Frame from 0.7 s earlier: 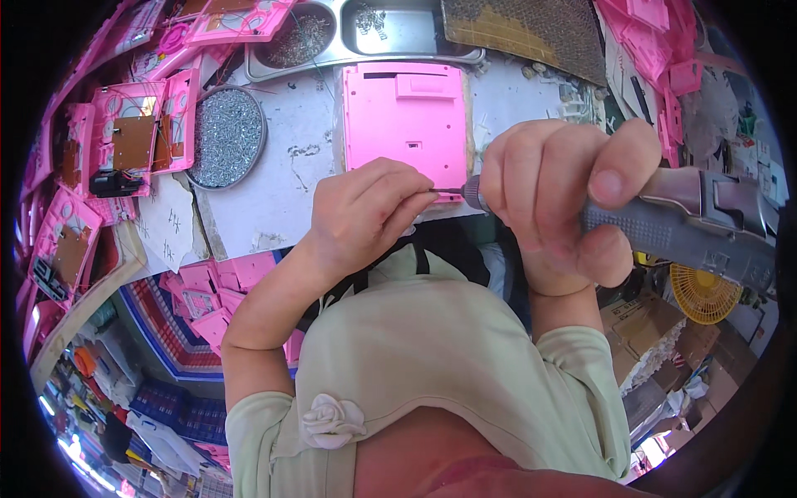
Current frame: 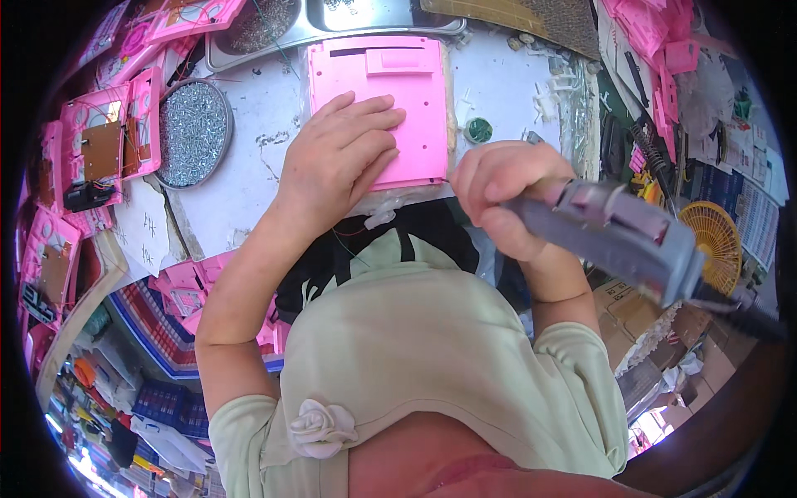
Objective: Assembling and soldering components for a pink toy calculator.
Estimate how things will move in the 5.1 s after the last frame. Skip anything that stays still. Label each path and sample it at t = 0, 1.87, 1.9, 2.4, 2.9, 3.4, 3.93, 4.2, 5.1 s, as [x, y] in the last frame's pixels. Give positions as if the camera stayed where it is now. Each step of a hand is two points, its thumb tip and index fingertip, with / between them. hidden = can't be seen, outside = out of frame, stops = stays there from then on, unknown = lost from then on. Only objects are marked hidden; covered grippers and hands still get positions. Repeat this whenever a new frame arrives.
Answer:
grey electric screwdriver: [592, 230] outside outside outside outside [413, 6] outside outside [225, 57]
left hand: [389, 149]/[385, 142] [389, 161]/[387, 149] [388, 161]/[386, 149] [401, 156]/[392, 148] [393, 151]/[388, 142] [343, 141]/[340, 129] [202, 135]/[198, 131] [198, 127]/[195, 128] [319, 143]/[307, 137]
right hand: [471, 228]/[492, 189] outside/[502, 25] outside/[486, 27] [448, 6]/outside [597, 8]/outside [402, 191]/[362, 49] outside [279, 5]/outside [258, 141]/[202, 59]

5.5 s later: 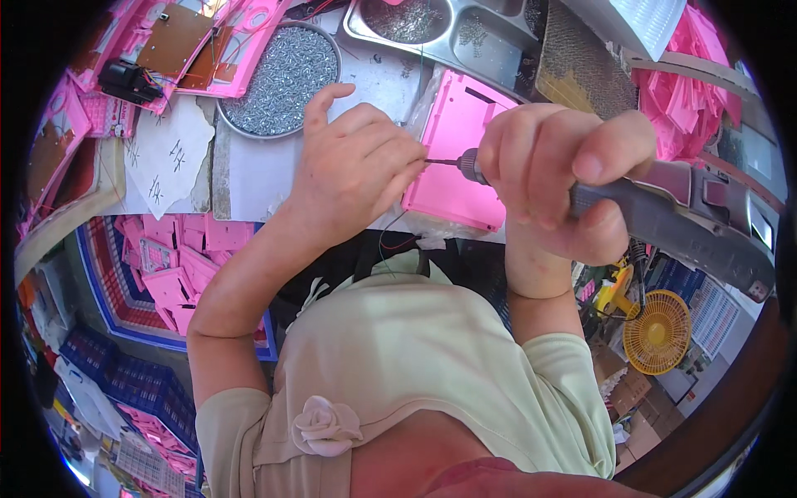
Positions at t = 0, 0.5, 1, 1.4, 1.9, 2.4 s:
grey electric screwdriver: [629, 209] [582, 187] [567, 186] [604, 287] [588, 297] [534, 296]
left hand: [418, 164]/[412, 160] [296, 87]/[290, 79] [312, 88]/[302, 81] [409, 208]/[440, 167] [405, 225]/[443, 166] [391, 192]/[447, 144]
right hand: [602, 232]/[592, 158] [469, 184]/[481, 151] [433, 190]/[458, 159] [565, 322]/[558, 246] [538, 312]/[527, 239] [409, 255]/[433, 241]

